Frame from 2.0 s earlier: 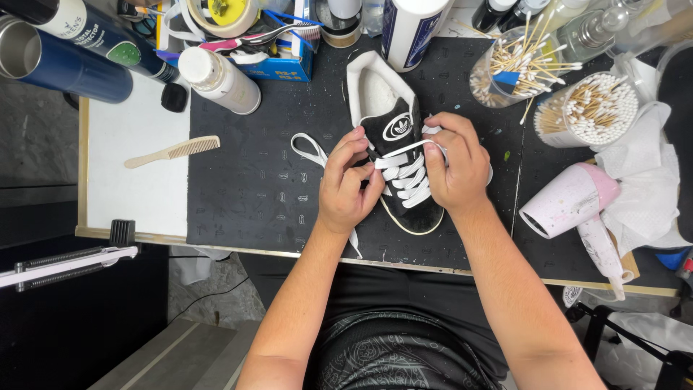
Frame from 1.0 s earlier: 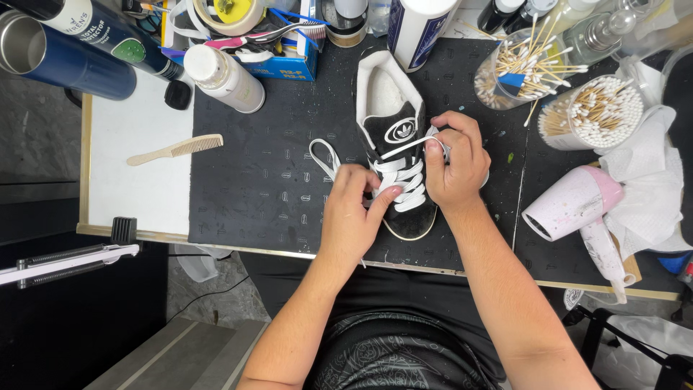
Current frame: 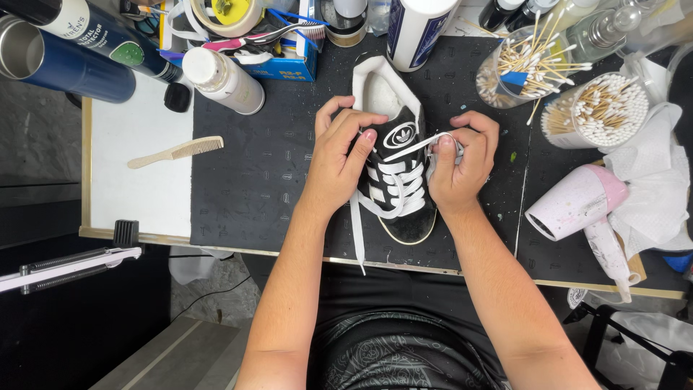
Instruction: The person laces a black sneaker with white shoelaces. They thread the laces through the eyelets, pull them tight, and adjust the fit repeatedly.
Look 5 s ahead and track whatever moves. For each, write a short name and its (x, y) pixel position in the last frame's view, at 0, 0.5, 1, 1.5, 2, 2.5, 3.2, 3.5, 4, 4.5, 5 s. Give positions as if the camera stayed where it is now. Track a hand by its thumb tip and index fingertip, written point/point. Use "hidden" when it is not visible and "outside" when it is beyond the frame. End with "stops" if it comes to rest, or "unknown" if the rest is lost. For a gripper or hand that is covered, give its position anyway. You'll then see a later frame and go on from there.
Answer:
white shoelace: (401, 180) (401, 181) (400, 181) (403, 181) (403, 176) (406, 179) (412, 175) (408, 179) (416, 180) (413, 174) (407, 175)
left hand: (375, 134)/(383, 121) (383, 181)/(383, 122) (379, 176)/(384, 123) (383, 179)/(388, 123) (372, 165)/(374, 155) (372, 155)/(374, 131) (397, 134)/(409, 104) (391, 143)/(381, 124) (420, 125)/(410, 92) (379, 130)/(374, 123) (381, 176)/(383, 160)
right hand: (446, 136)/(450, 137) (431, 138)/(440, 140) (445, 133)/(452, 139) (445, 134)/(450, 137) (421, 179)/(433, 169) (423, 205)/(427, 203) (387, 211)/(430, 175) (384, 215)/(427, 181) (394, 208)/(424, 179) (449, 175)/(459, 160) (406, 167)/(409, 151)

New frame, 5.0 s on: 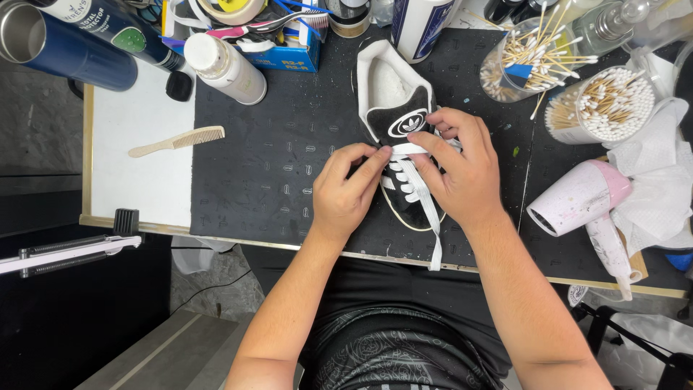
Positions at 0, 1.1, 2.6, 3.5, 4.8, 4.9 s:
left hand: (384, 165)/(387, 148) (382, 166)/(386, 145) (373, 160)/(376, 151) (380, 162)/(371, 130) (373, 149)/(368, 130) (366, 152)/(362, 132)
right hand: (410, 156)/(413, 140) (397, 142)/(413, 133) (404, 135)/(418, 126) (415, 129)/(428, 128) (430, 132)/(440, 128) (437, 141)/(449, 130)

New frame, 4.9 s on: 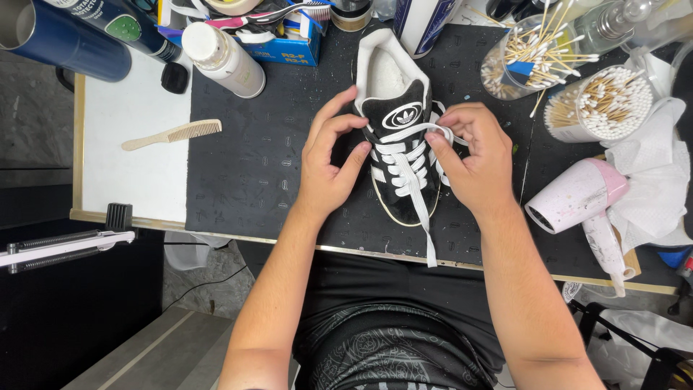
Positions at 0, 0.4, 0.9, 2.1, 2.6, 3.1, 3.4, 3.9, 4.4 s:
white shoelace: (406, 158) (411, 157) (414, 150) (430, 157) (422, 157) (411, 164) (405, 170) (415, 166) (405, 171)
left hand: (364, 146)/(360, 125) (365, 132)/(362, 100) (404, 97)/(406, 82) (436, 139)/(435, 119) (391, 123)/(375, 92) (221, 138)/(200, 130) (449, 255)/(431, 206) (308, 192)/(321, 192) (230, 184)/(206, 179)
right hand: (435, 135)/(447, 124) (472, 134)/(474, 132) (491, 104)/(494, 110) (456, 159)/(483, 155) (464, 233)/(466, 228) (542, 199)/(555, 160) (452, 187)/(451, 147) (530, 154)/(538, 136) (448, 205)/(449, 175)

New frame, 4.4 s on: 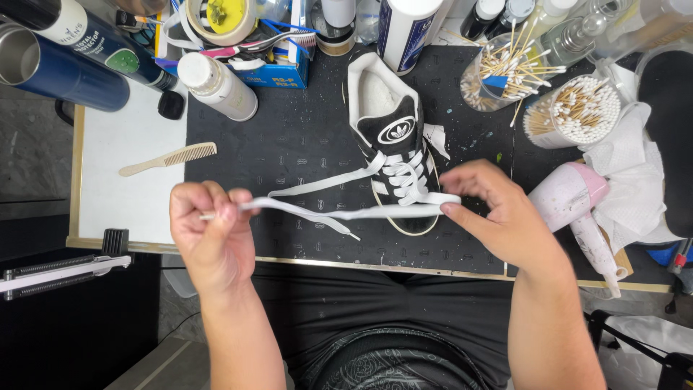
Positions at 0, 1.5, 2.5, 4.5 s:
black sneaker with white stripes: (393, 143) (407, 139) (404, 139) (402, 146)
white shoelace: (398, 184) (413, 181) (406, 179) (411, 175)
left hand: (232, 204)/(209, 200) (408, 158)/(422, 56) (407, 161)/(430, 80) (426, 143)/(440, 83)
right hand: (443, 215)/(441, 187) (428, 160)/(427, 148) (421, 160)/(426, 145) (682, 152)/(682, 141)

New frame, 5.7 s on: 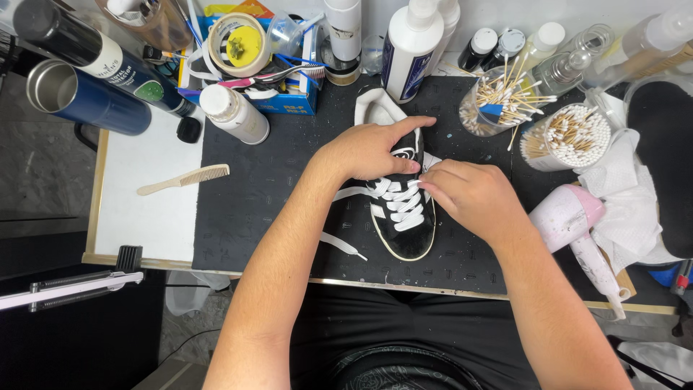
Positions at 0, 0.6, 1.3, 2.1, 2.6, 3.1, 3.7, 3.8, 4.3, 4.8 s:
black sneaker with white stripes: (397, 173) (401, 174) (406, 176) (380, 209) (404, 179) (408, 182) (396, 179) (398, 180) (407, 183) (410, 180)
white shoelace: (402, 200) (406, 199) (416, 203) (387, 232) (407, 201) (409, 198) (405, 204) (402, 197) (430, 202) (425, 204)
left hand: (418, 174)/(435, 118) (417, 174)/(437, 119) (400, 191)/(435, 123) (368, 223)/(402, 153) (426, 165)/(443, 125) (434, 160)/(438, 122) (414, 274)/(407, 260) (425, 287)/(418, 264) (421, 180)/(419, 171) (416, 184)/(418, 169)
right hand: (423, 189)/(428, 182) (422, 190)/(432, 177) (422, 186)/(433, 174) (390, 213)/(399, 206) (424, 181)/(431, 177) (477, 192)/(481, 184) (502, 176)/(511, 163) (480, 179)/(489, 167) (438, 175)/(441, 170) (437, 185)/(442, 179)

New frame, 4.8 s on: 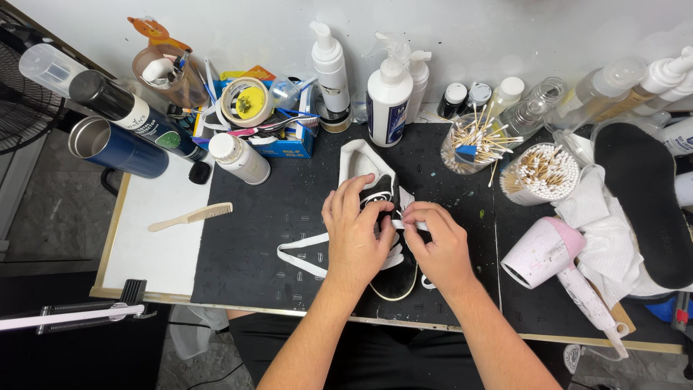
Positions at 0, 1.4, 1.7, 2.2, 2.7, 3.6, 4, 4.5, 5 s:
white shoelace: (396, 241) (403, 238) (397, 240) (387, 230) (369, 238) (384, 241) (386, 241) (384, 241) (390, 240)
left hand: (388, 222)/(389, 210) (395, 215)/(397, 202) (395, 212)/(395, 203) (282, 198)/(280, 193) (121, 231)/(115, 231) (380, 217)/(372, 209) (376, 201)/(370, 199) (371, 193)/(364, 192) (374, 192)/(365, 196)
right hand: (407, 224)/(410, 218) (413, 209)/(414, 171) (407, 213)/(397, 188) (407, 201)/(401, 203) (408, 206)/(395, 202) (407, 219)/(410, 213) (401, 216)/(404, 222) (400, 224)/(405, 226) (417, 213)/(432, 222)

